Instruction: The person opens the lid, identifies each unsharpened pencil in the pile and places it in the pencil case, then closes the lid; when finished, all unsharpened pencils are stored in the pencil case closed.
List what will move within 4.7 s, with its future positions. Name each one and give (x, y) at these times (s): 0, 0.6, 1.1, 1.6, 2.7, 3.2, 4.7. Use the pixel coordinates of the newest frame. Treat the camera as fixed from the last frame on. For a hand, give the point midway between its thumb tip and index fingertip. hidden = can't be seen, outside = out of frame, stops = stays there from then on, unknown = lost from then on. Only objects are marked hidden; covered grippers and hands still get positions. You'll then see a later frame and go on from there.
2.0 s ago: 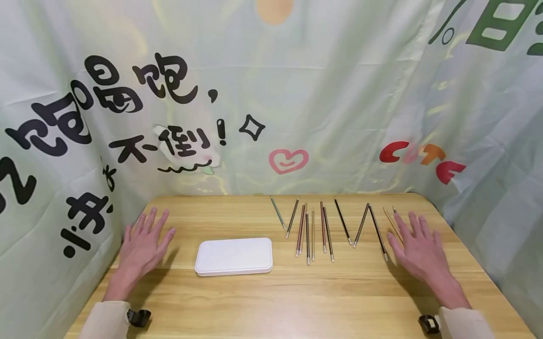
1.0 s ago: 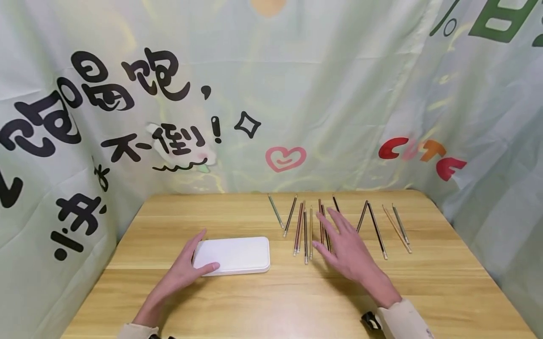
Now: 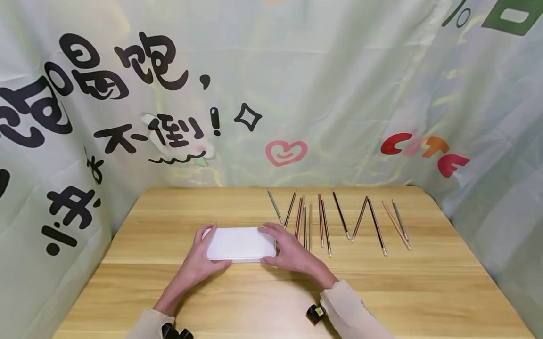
white hinged pencil case: (242, 245) (242, 245) (238, 247) (238, 245) (238, 237) stops
left hand: (226, 244) (225, 245) (215, 246) (212, 247) stops
right hand: (264, 247) (264, 248) (265, 247) (269, 230) (276, 209) (274, 208) (278, 212)

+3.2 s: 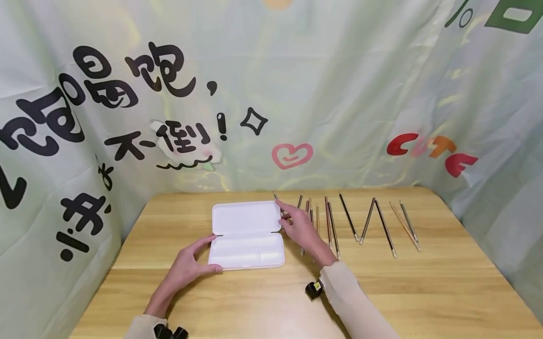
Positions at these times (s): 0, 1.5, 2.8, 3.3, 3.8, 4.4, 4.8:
black striped pencil: (385, 228) (385, 228) (385, 228) (385, 228) (387, 229) (382, 217) (364, 213)
right hand: (281, 211) (285, 215) (357, 206) (389, 215) (392, 226) (389, 216) (369, 215)

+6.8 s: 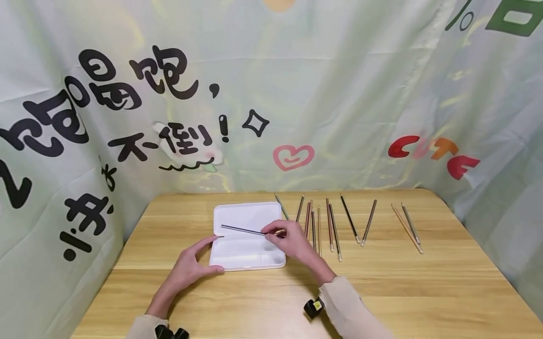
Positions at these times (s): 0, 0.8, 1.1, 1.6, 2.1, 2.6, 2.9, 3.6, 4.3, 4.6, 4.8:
black striped pencil: (254, 233) (247, 250) stops
dark blue pencil: (369, 222) (369, 222) (369, 222) (369, 222) (369, 222) (369, 222) (366, 223) (365, 219) (361, 214) (357, 215) (349, 218)
right hand: (268, 236) (258, 248) (261, 242) (293, 226) (339, 209) (369, 210) (373, 219) (375, 224) (373, 218) (368, 218) (361, 219)

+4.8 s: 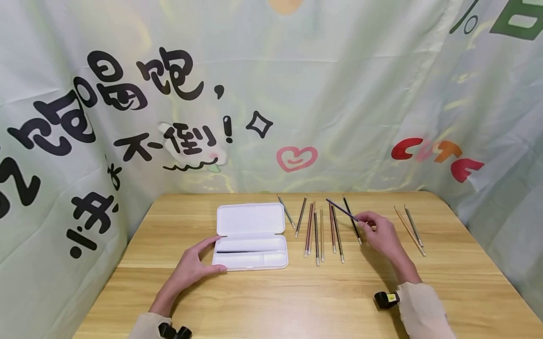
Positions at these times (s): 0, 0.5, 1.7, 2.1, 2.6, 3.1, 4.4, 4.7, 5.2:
dark blue pencil: (353, 218) (327, 221) (270, 233) (255, 237) (250, 244) (250, 249) stops
right hand: (364, 221) (339, 223) (289, 234) (274, 238) (267, 243) (273, 241) (344, 230) (345, 235) (349, 234)

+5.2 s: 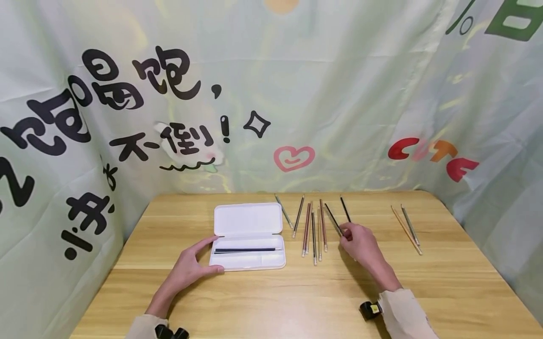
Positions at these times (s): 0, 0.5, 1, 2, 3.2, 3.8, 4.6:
black and silver striped pencil: (339, 231) (331, 223) (315, 226) (267, 229) (249, 244) stops
right hand: (346, 233) (340, 229) (328, 231) (284, 232) (262, 243) (281, 234) (328, 219)

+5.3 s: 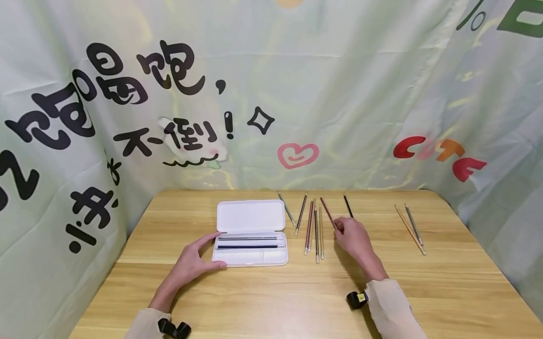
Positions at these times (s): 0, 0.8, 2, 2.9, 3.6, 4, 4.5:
red striped pencil: (333, 222) (332, 213) (288, 227) (256, 239) (251, 241) stops
right hand: (340, 227) (341, 222) (306, 232) (270, 239) (266, 240) (271, 238) (302, 224)

